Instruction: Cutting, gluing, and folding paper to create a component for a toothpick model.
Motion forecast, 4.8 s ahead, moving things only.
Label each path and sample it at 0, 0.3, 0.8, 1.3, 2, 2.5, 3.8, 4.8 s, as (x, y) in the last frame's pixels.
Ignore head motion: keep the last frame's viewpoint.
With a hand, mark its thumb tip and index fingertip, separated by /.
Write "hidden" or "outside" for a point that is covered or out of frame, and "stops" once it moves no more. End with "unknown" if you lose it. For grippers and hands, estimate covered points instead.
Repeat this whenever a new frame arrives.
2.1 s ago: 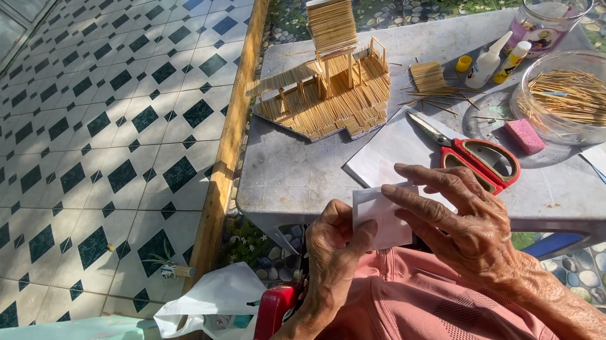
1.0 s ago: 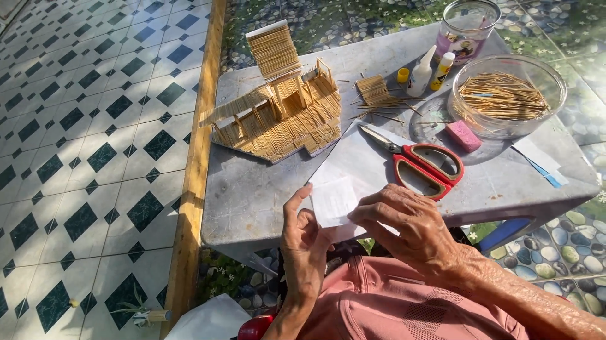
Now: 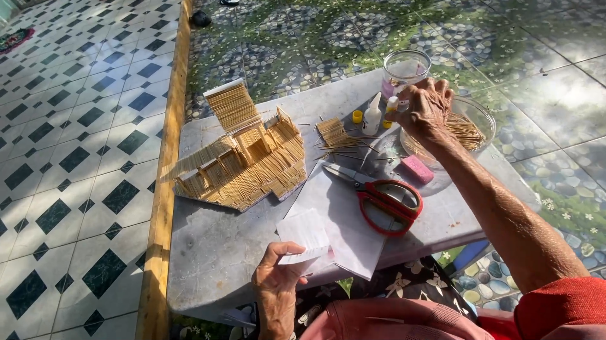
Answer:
small folded white paper with print: (305, 240) (303, 241) (324, 232) (326, 236) (325, 236) (324, 232) (313, 229) (313, 232)
yellow glue stick: (390, 111) (393, 104) (358, 187) (321, 203) (330, 215) (344, 215) hidden hidden
left hand: (302, 257)/(301, 255) (299, 258)/(299, 255) (318, 235)/(317, 236) (317, 238)/(318, 232) (316, 237)/(315, 232) (317, 239)/(318, 232) (301, 238)/(292, 227) (304, 241)/(297, 228)
right hand: (385, 117)/(398, 99) (389, 107)/(406, 97) (357, 193)/(347, 187) (315, 211)/(315, 200) (328, 223)/(336, 215) (339, 224)/(345, 216) (326, 210)/(330, 215) (323, 213)/(315, 199)

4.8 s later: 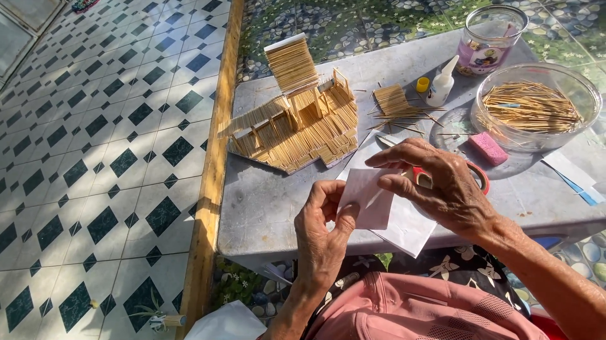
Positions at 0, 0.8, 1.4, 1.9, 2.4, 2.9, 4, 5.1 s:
small folded white paper with print: (367, 198) (380, 241) (382, 235) (381, 232) (383, 211) (375, 230) (341, 205) (343, 205)
yellow glue stick: hidden (385, 192) (385, 192) (385, 192) (385, 192) (385, 192) (385, 192) (427, 151)
left hand: (356, 206)/(350, 192) (372, 220)/(363, 222) (369, 220)/(355, 228) (381, 228)/(364, 213) (390, 233)/(369, 214) (375, 228)/(372, 209) (359, 222)/(315, 188) (346, 208)/(332, 208)
right hand: (381, 179)/(372, 165) (387, 216)/(388, 216) (385, 215)/(391, 213) (389, 210)/(396, 217) (404, 194)/(410, 195) (393, 215)/(377, 198) (372, 235)/(357, 212) (424, 161)/(419, 138)

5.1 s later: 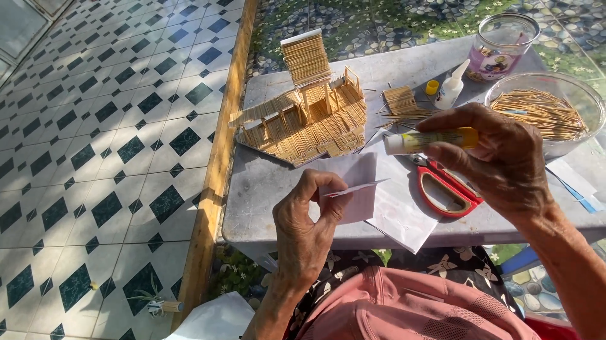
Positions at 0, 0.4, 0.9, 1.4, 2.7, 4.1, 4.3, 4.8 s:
small folded white paper with print: (348, 188) (355, 186) (352, 188) (345, 195) (355, 198) (341, 190) (335, 187) (350, 193)
yellow glue stick: (432, 140) (431, 147) (397, 178) (376, 194) (392, 188) (401, 152) (386, 178) (368, 172)
left hand: (351, 192)/(338, 191) (350, 199)/(349, 195) (348, 187)/(288, 139) (346, 200)/(351, 180) (359, 216)/(352, 184) (340, 193)/(338, 182) (335, 186)/(330, 172) (352, 193)/(344, 182)
right hand: (429, 150)/(425, 129) (422, 155)/(429, 132) (390, 187)/(389, 168) (374, 202)/(366, 181) (384, 196)/(388, 173) (399, 158)/(399, 143) (380, 186)/(381, 175) (393, 157)/(375, 152)

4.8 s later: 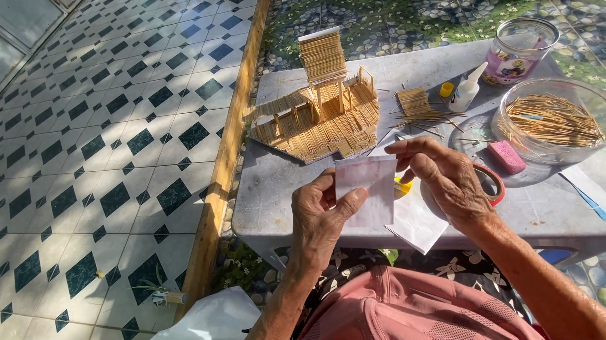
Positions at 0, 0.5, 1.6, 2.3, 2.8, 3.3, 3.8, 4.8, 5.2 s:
small folded white paper with print: (365, 191) (380, 202) (386, 229) (390, 197) (382, 194) (380, 191) (368, 182) (355, 174) (350, 173)
yellow glue stick: (401, 186) (401, 186) (401, 186) (401, 186) (401, 186) hidden hidden hidden (411, 160)
left hand: (368, 191)/(360, 179) (375, 191)/(366, 194) (391, 209)/(406, 207) (388, 202)/(372, 209) (388, 197)/(369, 209) (374, 202)/(363, 206) (378, 195)/(331, 146) (351, 191)/(345, 181) (347, 189)/(337, 180)
right hand: (410, 156)/(390, 151) (390, 185)/(398, 184) (409, 206)/(399, 204) (415, 180)/(413, 167) (409, 187)/(405, 172) (404, 195)/(391, 193) (390, 208)/(378, 197) (380, 190)/(393, 165) (400, 168)/(402, 160)

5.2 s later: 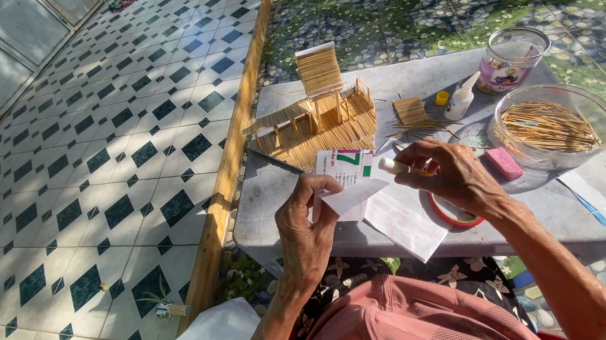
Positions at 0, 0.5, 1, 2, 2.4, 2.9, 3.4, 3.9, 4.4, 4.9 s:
small folded white paper with print: (346, 183) (363, 191) (366, 194) (371, 191) (374, 190) (373, 191) (371, 193) (369, 193) (369, 193) (365, 195)
yellow glue stick: (407, 169) (422, 188) (425, 187) (414, 193) (403, 201) (403, 203) (402, 204) (401, 201) (402, 198) (403, 194)
left hand: (344, 200)/(333, 191) (362, 205)/(352, 200) (367, 201)/(354, 197) (356, 203)/(328, 153) (363, 203)/(362, 191) (357, 206)/(365, 188) (355, 209)/(358, 186) (350, 208)/(361, 178) (347, 205)/(358, 176) (344, 208)/(355, 173)
right hand: (396, 177)/(398, 169) (425, 195)/(420, 192) (406, 199)/(408, 173) (395, 203)/(396, 182) (386, 204)/(385, 188) (386, 205)/(389, 192) (387, 207)/(387, 192) (388, 204)/(388, 192) (390, 201)/(388, 190) (394, 198)/(390, 184)

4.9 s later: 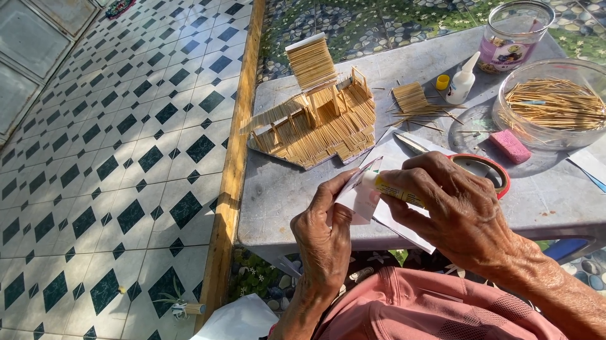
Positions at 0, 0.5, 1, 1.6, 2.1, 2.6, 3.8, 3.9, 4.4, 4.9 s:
small folded white paper with print: (360, 192) (356, 192) (347, 191) (347, 190) (352, 191) (366, 196) (371, 205) (373, 202) (369, 194) (362, 196)
yellow glue stick: (398, 190) (399, 185) (401, 181) (392, 160) (391, 180) (391, 172) stops
left hand: (340, 207)/(348, 170) (345, 193)/(346, 172) (334, 192)/(333, 172) (339, 191)/(334, 177) (344, 194)/(341, 180) (358, 195)/(357, 179) (366, 195)/(359, 206) (371, 200)/(363, 198) (362, 199)/(357, 201) (365, 196)/(355, 202)
right hand: (389, 194)/(384, 180) (390, 190)/(388, 174) (394, 184)/(388, 171) (395, 165)/(399, 154) (397, 183)/(398, 179) (383, 196)/(383, 172) (376, 206)/(382, 198) (379, 202)/(387, 196) (394, 194)/(400, 170) (390, 191)/(393, 178)

